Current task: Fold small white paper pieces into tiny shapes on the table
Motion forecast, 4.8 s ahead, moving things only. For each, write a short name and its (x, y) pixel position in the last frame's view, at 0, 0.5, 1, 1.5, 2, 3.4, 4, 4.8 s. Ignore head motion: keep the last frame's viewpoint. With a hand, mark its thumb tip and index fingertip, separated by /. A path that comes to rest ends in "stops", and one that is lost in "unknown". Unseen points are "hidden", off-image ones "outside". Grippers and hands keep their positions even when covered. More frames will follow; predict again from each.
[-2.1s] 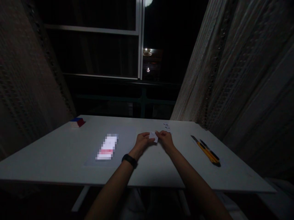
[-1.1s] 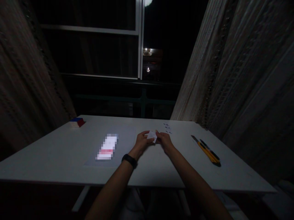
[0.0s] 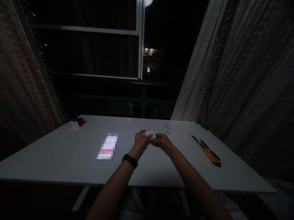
small white folded paper: (151, 133) (152, 140) (154, 137) (151, 136) (153, 138) stops
left hand: (154, 135)/(149, 131) (156, 141)/(151, 134) (155, 136)/(153, 139) (149, 133)/(149, 136) (150, 134)/(151, 138) (154, 136)/(152, 138) (152, 136)/(152, 137) (152, 135)/(152, 135)
right hand: (152, 139)/(154, 139) (153, 140)/(153, 138) (156, 135)/(157, 133) (154, 139)/(152, 135) (152, 142)/(150, 138) (153, 145)/(151, 142) (152, 144)/(152, 141) (151, 139)/(152, 138)

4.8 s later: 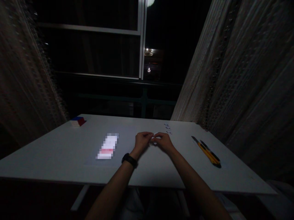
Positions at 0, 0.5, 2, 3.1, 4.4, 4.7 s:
left hand: (153, 135)/(153, 135) (153, 135)/(153, 135) (155, 136)/(154, 134) (153, 134)/(153, 139) (155, 138)/(156, 141) (154, 136)/(154, 141)
right hand: (152, 139)/(153, 138) (153, 138)/(155, 136) stops

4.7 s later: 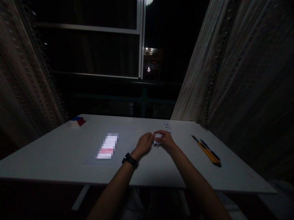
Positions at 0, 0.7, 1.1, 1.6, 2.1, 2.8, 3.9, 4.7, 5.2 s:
small white folded paper: (157, 139) (155, 139) (154, 140) (154, 140) (154, 140) (154, 140) (153, 141) (154, 143) (154, 144)
left hand: (154, 135)/(154, 140) (153, 135)/(153, 134) (153, 135)/(154, 134) (153, 135)/(153, 135) (153, 135)/(153, 134) (153, 135)/(153, 134) (153, 134)/(153, 137) (153, 135)/(151, 141) (153, 136)/(152, 140)

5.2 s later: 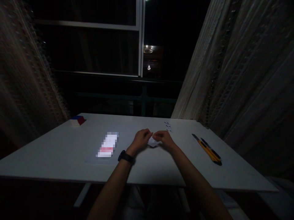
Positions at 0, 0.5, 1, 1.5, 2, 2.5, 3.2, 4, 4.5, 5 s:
small white folded paper: (153, 142) (154, 146) (153, 143) (154, 138) (151, 128) (154, 128) (157, 129) (156, 129) (157, 128) (158, 129)
left hand: (153, 134)/(151, 138) (155, 137)/(151, 141) (153, 136)/(151, 139) (152, 131)/(151, 135) (147, 127)/(147, 131) (153, 132)/(152, 137) (154, 134)/(153, 138) (155, 134)/(154, 137) (157, 135)/(156, 137) (158, 137)/(158, 136)
right hand: (153, 137)/(154, 137) (151, 144)/(151, 136) (151, 142)/(150, 135) (154, 135)/(155, 132) (161, 128)/(159, 127) (155, 131)/(159, 125) (154, 132)/(159, 125) (155, 133)/(158, 128) (155, 132)/(160, 126) (155, 132)/(160, 126)

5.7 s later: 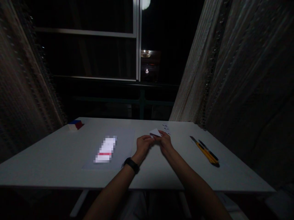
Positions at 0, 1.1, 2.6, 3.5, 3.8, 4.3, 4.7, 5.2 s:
small white folded paper: (155, 133) (152, 133) (150, 139) (149, 144) (149, 144) (150, 145) (152, 143) (152, 146)
left hand: (156, 140)/(153, 138) (152, 135)/(151, 139) (150, 135)/(148, 137) (151, 136)/(151, 139) (151, 137)/(150, 139) stops
right hand: (153, 137)/(156, 131) (153, 136)/(156, 130) (151, 142)/(152, 134) (154, 143)/(151, 140) (152, 146)/(150, 143) (151, 145)/(151, 142) (152, 139)/(152, 139) (152, 140)/(151, 143)

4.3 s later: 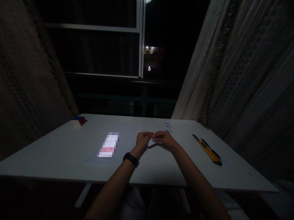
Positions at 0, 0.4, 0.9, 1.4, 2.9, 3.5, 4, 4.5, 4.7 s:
right hand: (154, 141)/(153, 138) (154, 135)/(154, 135) (154, 136)/(153, 139) (154, 135)/(154, 138) (154, 133)/(154, 134) (155, 134)/(156, 135) (158, 132)/(157, 131) (155, 133)/(156, 136) (154, 133)/(156, 135)

